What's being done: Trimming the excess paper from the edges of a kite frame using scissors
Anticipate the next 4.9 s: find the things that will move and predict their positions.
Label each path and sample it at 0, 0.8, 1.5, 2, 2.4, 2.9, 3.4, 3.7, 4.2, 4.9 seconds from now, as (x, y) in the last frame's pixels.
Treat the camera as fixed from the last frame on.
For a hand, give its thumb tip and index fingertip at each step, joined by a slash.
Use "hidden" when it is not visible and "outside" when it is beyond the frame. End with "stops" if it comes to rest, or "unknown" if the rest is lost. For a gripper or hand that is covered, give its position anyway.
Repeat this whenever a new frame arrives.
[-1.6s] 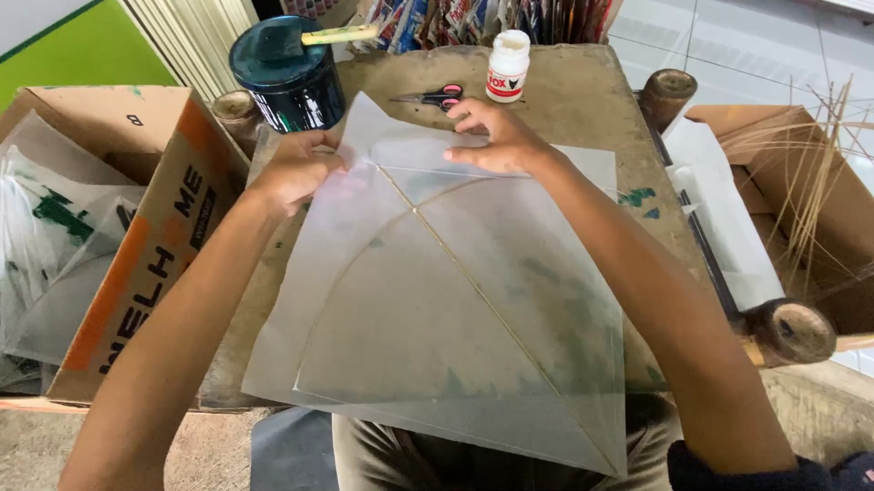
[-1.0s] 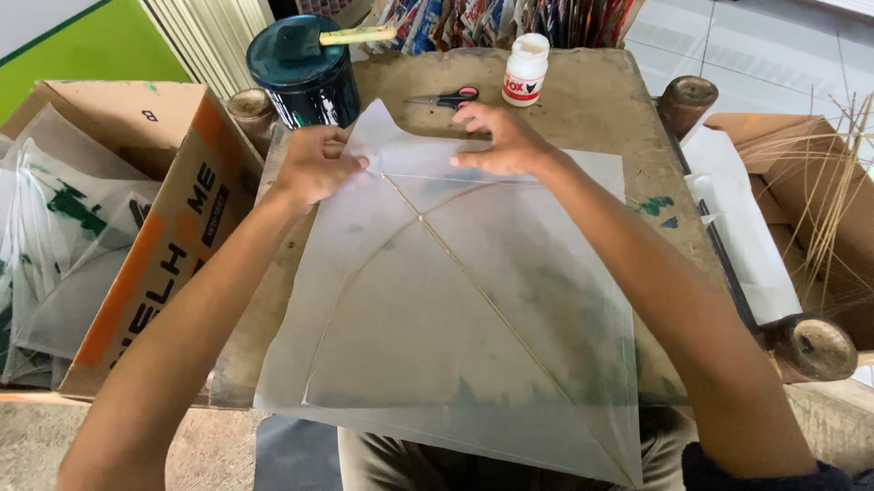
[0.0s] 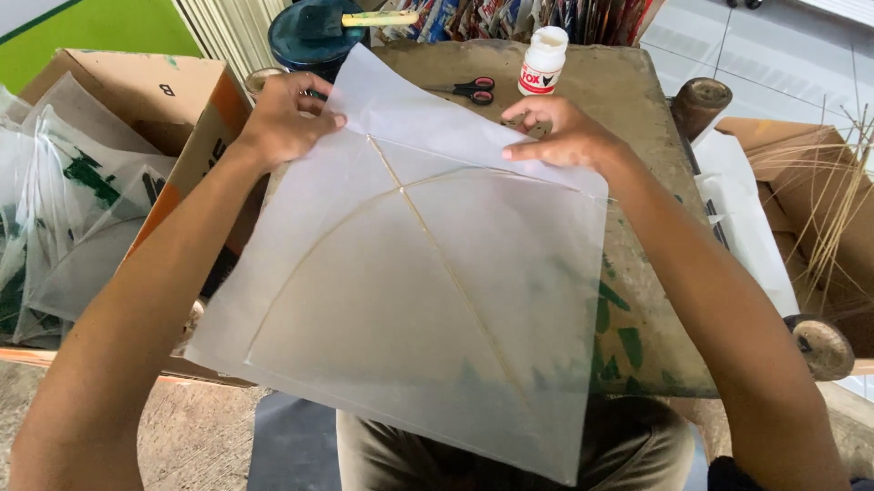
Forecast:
translucent paper kite with bamboo frame: (421, 266) (397, 283) (395, 280) (391, 281) (384, 279) (390, 269) (387, 273) (387, 273) (387, 265) (387, 265)
left hand: (345, 118)/(340, 98) (339, 135)/(328, 131) (354, 141)/(334, 110) (329, 132)/(325, 115) (322, 127)/(320, 113) (393, 142)/(396, 134) (490, 212)/(493, 197) (487, 160)/(497, 152) (489, 124)/(498, 113) (463, 92)/(478, 85)
right hand: (504, 156)/(503, 122) (524, 184)/(512, 125) (512, 177)/(506, 121) (536, 179)/(531, 122) (542, 178)/(540, 126) (537, 179)/(537, 133) (548, 175)/(549, 132) (539, 176)/(543, 131) (535, 124)/(532, 96) (535, 131)/(542, 105)

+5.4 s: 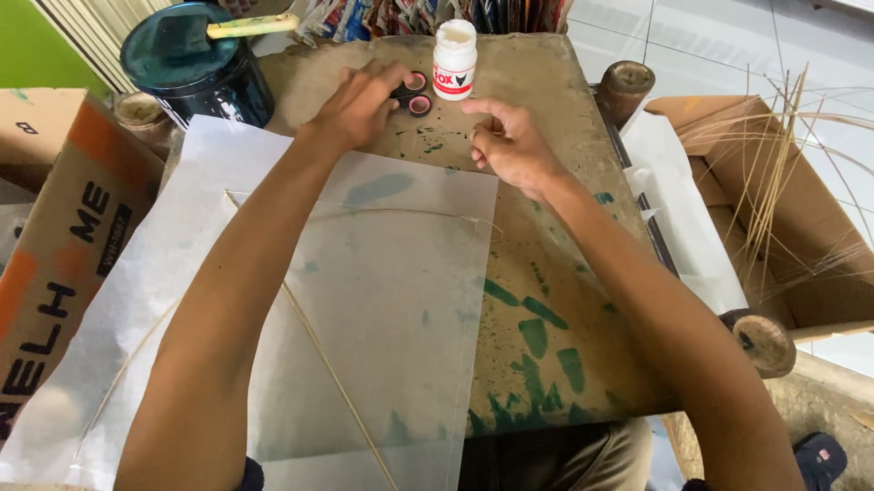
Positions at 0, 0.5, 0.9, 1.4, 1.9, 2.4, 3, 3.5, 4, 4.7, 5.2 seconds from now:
black and red handled scissors: (402, 94) (444, 126) (496, 147) (507, 153) (497, 161) (497, 159) (502, 113) (499, 107) (523, 151) (509, 129) (519, 127)
left hand: (390, 102)/(409, 85) (432, 132)/(437, 110) (478, 147)/(487, 113) (490, 149)/(500, 114) (484, 155)/(489, 115) (500, 139)/(484, 116) (506, 141)/(510, 151) (498, 142)/(499, 141) (454, 145)/(466, 142) (445, 168)/(452, 161) (431, 165)/(447, 163)
right hand: (476, 136)/(461, 107) (478, 155)/(471, 124) (516, 160)/(528, 106) (528, 162)/(554, 99) (510, 174)/(496, 116) (503, 174)/(508, 117) (496, 146)/(527, 91) (485, 142)/(501, 131) (520, 177)/(517, 133) (492, 148)/(503, 122) (497, 142)/(526, 110)

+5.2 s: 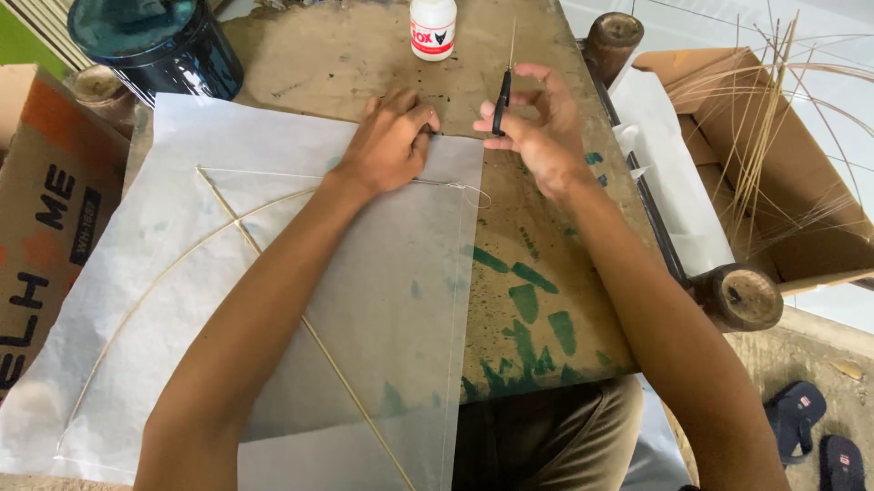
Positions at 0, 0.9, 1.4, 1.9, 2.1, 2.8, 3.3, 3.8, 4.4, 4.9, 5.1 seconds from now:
black and red handled scissors: (505, 89) (505, 87) (507, 88) (508, 87) (505, 89) (506, 92) (500, 93) (495, 109) (532, 155) (545, 183) (535, 178)
left hand: (415, 134)/(431, 131) (443, 143)/(457, 138) (444, 146)/(458, 128) (446, 153)/(453, 142) (442, 155)/(455, 141) (446, 132)/(447, 142) (443, 130)/(439, 136) (441, 135)/(440, 133) (436, 131)/(440, 137) (447, 132)/(449, 135) (444, 127)/(447, 135)
right hand: (483, 106)/(512, 70) (485, 112)/(526, 67) (486, 110)/(528, 66) (487, 110)/(530, 65) (484, 113)/(529, 65) (480, 117)/(496, 91) (479, 119)/(500, 92) (480, 138)/(486, 102) (534, 180)/(522, 174) (569, 200)/(561, 189) (553, 197)/(548, 185)

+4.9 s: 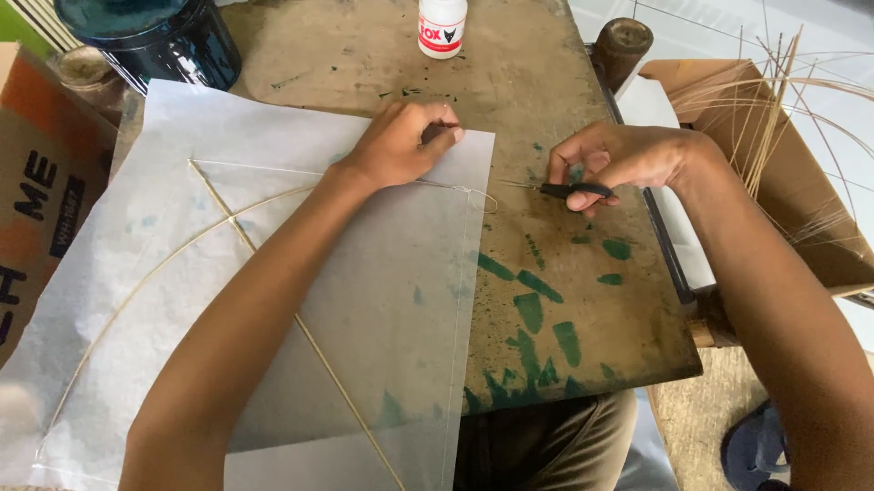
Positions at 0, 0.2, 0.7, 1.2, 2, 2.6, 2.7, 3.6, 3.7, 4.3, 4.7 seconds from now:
black and red handled scissors: (552, 190) (542, 184) (523, 177) stops
left hand: (453, 133)/(455, 136) (450, 127)/(453, 136) (450, 121)/(450, 128) (456, 118)/(450, 128) (485, 137)/(470, 144) (480, 126)/(475, 138) stops
right hand: (576, 208)/(567, 196) (560, 204)/(554, 191) (547, 197)/(539, 183) (535, 191)/(532, 186) (538, 196)/(538, 188) stops

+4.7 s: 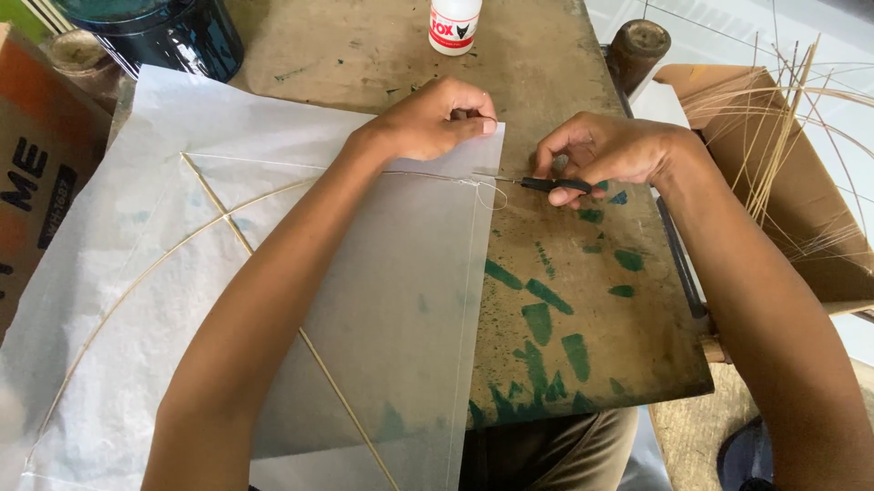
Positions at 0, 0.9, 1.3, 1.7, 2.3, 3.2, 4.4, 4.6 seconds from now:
translucent paper kite with bamboo frame: (268, 297) (268, 295) (268, 297) (267, 297) (267, 298) (270, 303) (294, 306) (294, 293)
black and red handled scissors: (533, 183) (532, 183) (532, 183) (535, 182) (553, 155) (553, 193) (567, 158) (562, 163)
left hand: (493, 124)/(486, 138) (493, 122)/(488, 136) (493, 123)/(487, 137) (493, 121)/(491, 133) (490, 120)/(487, 135) (491, 130)/(495, 133) (288, 102)/(305, 107) (307, 88)/(311, 98)
right hand: (552, 204)/(546, 195) (554, 208)/(544, 191) (556, 207)/(542, 190) (557, 207)/(543, 191) (563, 198)/(548, 162) (527, 217)/(531, 202) (538, 183)/(552, 166) (536, 187)/(555, 171)

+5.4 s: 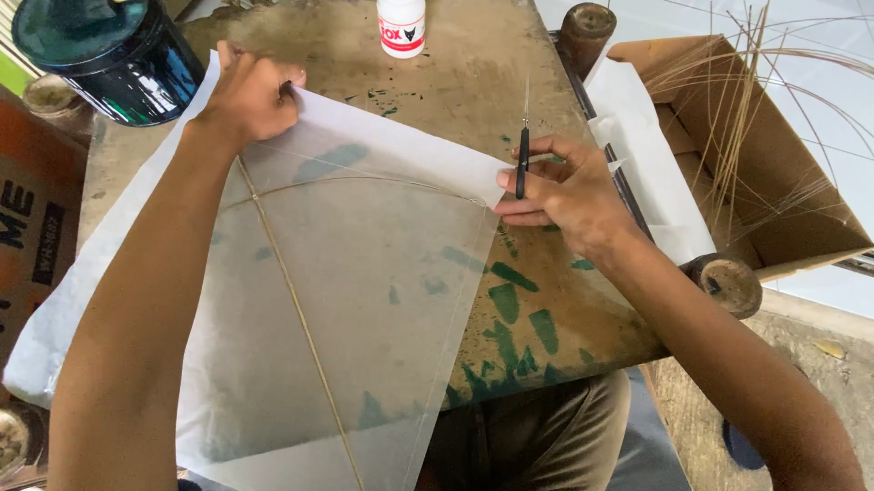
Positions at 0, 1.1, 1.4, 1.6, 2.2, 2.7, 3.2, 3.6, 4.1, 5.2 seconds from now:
translucent paper kite with bamboo frame: (279, 280) (291, 273) (292, 264) (291, 266) (284, 269) (275, 273) stops
black and red handled scissors: (524, 145) (573, 202) (564, 219) (562, 213) (530, 204) (534, 201) (517, 200) stops
left hand: (271, 97)/(283, 107) (500, 163)/(488, 163) (507, 157)/(492, 163) (506, 157)/(498, 159) (504, 148)/(497, 155) stops
right hand: (497, 175)/(509, 155) (570, 248)/(563, 206) (570, 245)/(555, 212) (567, 237)/(567, 221) (537, 228)/(545, 196) (542, 222)/(549, 197) (522, 225)/(531, 195) (520, 225)/(526, 191) (523, 226)/(530, 193) (523, 232)/(532, 195)

